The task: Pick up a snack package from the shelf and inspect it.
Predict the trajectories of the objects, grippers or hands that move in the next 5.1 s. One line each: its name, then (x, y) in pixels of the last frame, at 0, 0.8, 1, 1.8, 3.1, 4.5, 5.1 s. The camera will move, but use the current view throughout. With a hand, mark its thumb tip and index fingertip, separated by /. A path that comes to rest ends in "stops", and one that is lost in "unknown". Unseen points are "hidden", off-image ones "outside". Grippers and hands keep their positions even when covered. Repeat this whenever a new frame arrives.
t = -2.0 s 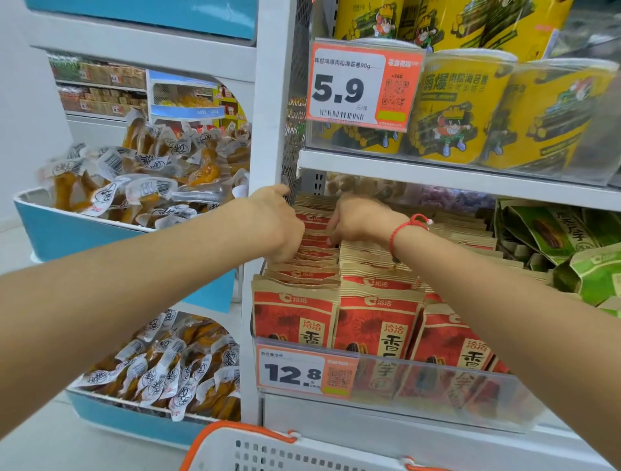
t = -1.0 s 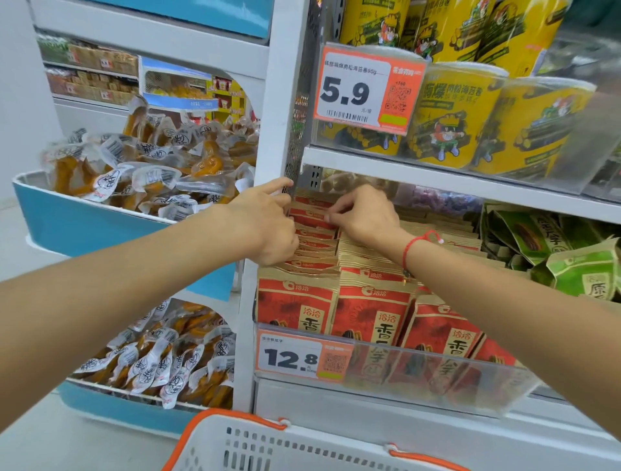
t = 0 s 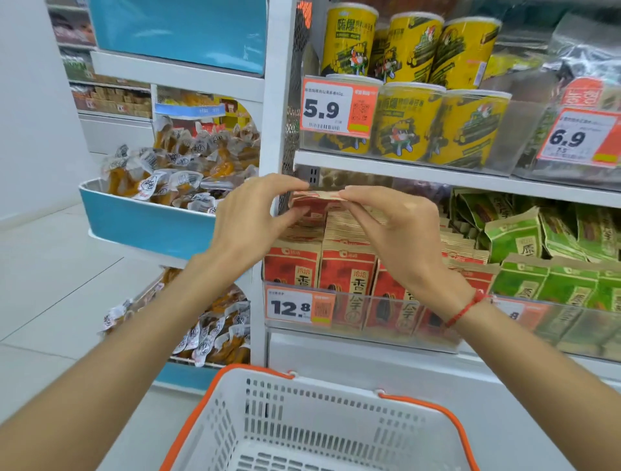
red sunflower seed packet: (314, 209) (344, 248) (333, 253) (342, 239) (335, 245) (313, 194) (309, 208)
left hand: (308, 201)/(309, 172) (330, 214)/(340, 209) (317, 220)/(326, 219) (325, 206)/(293, 209) (326, 214)/(339, 221) (295, 192)/(294, 182) (280, 193)/(285, 187)
right hand: (348, 198)/(343, 188) (361, 223)/(353, 218) (344, 278)/(349, 216) (370, 302)/(357, 233) (371, 242)/(367, 232) (324, 203)/(320, 183) (315, 204)/(315, 200)

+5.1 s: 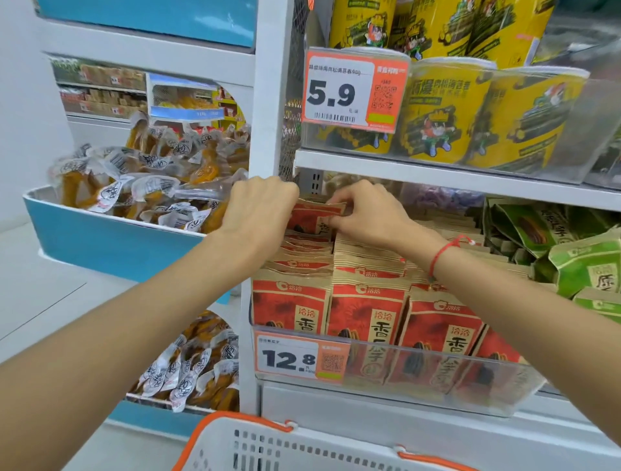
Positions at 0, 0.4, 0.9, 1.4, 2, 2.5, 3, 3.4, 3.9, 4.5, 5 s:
red sunflower seed packet: hidden hidden hidden hidden hidden hidden (312, 220) (316, 220) (346, 226) (423, 203) (365, 301)
left hand: (276, 204)/(282, 196) (275, 197)/(295, 203) (295, 222)/(307, 191) (291, 232)/(299, 216) (320, 227)/(301, 225) (323, 233)/(321, 223) (311, 243)/(299, 237) (305, 210)/(305, 185) (318, 219)/(331, 203) (384, 132)/(411, 88) (328, 223)/(337, 213)
right hand: (321, 218)/(321, 212) (327, 213)/(327, 208) (326, 217)/(332, 225) (328, 214)/(325, 204) (321, 220)/(323, 227) (325, 210)/(327, 205) (324, 213)/(321, 212) (332, 211)/(328, 208) (367, 248)/(362, 208) (459, 158)/(464, 153) (384, 300)/(369, 278)

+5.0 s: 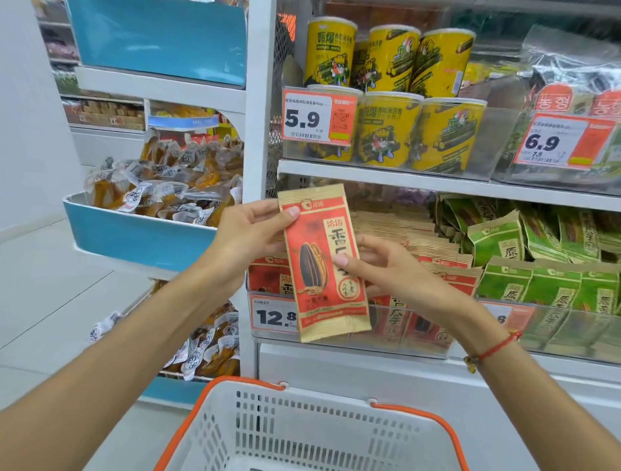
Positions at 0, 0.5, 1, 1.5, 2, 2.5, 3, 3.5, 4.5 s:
red sunflower seed packet: (324, 263) (334, 268) (334, 237) (320, 231) (322, 240) (328, 228) (342, 235) (336, 225) (306, 204)
left hand: (297, 211)/(304, 204) (304, 219)/(311, 215) (312, 206)/(311, 220) (326, 190)/(333, 200) (304, 213)/(329, 219) (313, 205)/(334, 202) (343, 230)/(341, 194) (334, 217)/(325, 174) (286, 235)/(284, 242)
right hand: (335, 261)/(328, 249) (366, 309)/(339, 259) (358, 266)/(346, 226) (325, 256)/(325, 208) (354, 246)/(350, 230) (358, 231)/(362, 214) (370, 197)/(321, 213) (340, 223)/(325, 218) (318, 201)/(311, 189)

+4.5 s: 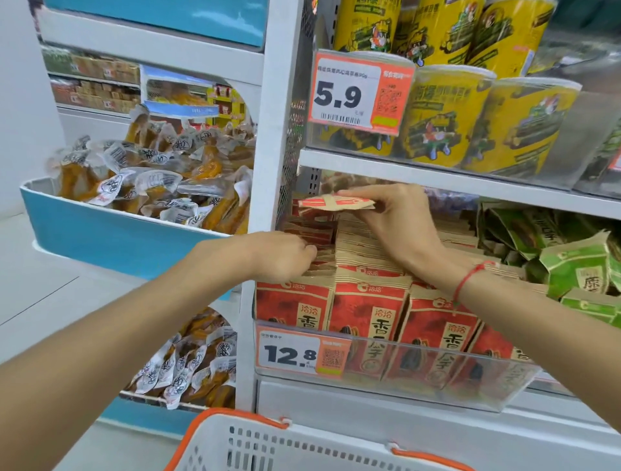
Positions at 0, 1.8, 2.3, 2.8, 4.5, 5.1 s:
right hand: (348, 204)/(339, 188) (321, 209)/(329, 209) unknown

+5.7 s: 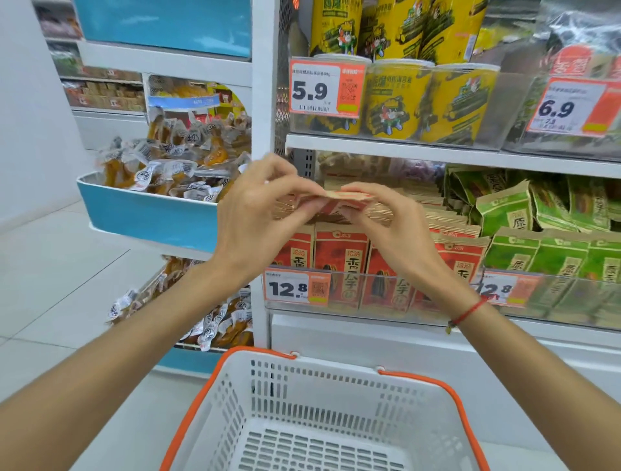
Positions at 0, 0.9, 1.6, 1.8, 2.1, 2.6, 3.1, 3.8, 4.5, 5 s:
red sunflower seed packet: (335, 201) (320, 205) (303, 197) (304, 195) (291, 204) (303, 196) (330, 182) (308, 164) (344, 178) (313, 178)
left hand: (323, 195)/(322, 184) (296, 172)/(297, 174) (282, 153)/(314, 176) (278, 157)/(312, 170) (252, 166)/(294, 177) (269, 154)/(309, 168) (327, 173)/(307, 138) (305, 161)/(301, 148) (315, 188)/(308, 178) (309, 206)/(304, 208)
right hand: (343, 209)/(341, 188) (342, 241)/(345, 167) (302, 242)/(308, 176) (302, 246)/(302, 194) (320, 238)/(313, 196) (320, 216)/(324, 184) (354, 180)/(323, 186) (334, 171)/(329, 158) (354, 185)/(344, 166) (324, 181)/(311, 165)

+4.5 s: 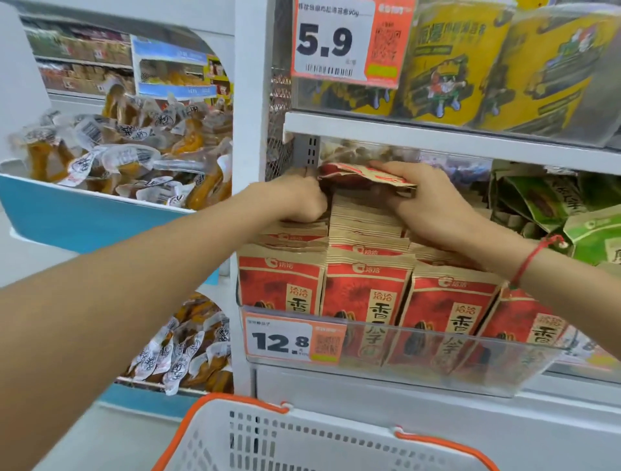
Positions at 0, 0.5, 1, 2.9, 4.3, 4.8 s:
red sunflower seed packet: (364, 179) (321, 178) (308, 184) hidden hidden hidden
red sunflower seed packet: (361, 311) (361, 311) (361, 311) (361, 311) (353, 302) (369, 265)
left hand: (322, 191)/(312, 177) (313, 214)/(306, 216) (320, 207)/(309, 205) (314, 199)/(302, 190) (354, 268)/(352, 234) (379, 222)/(369, 175)
right hand: (378, 190)/(364, 162) (335, 182)/(319, 160) (325, 188)/(325, 192) (312, 180)/(312, 178) (382, 278)/(395, 256) (414, 231)/(415, 233)

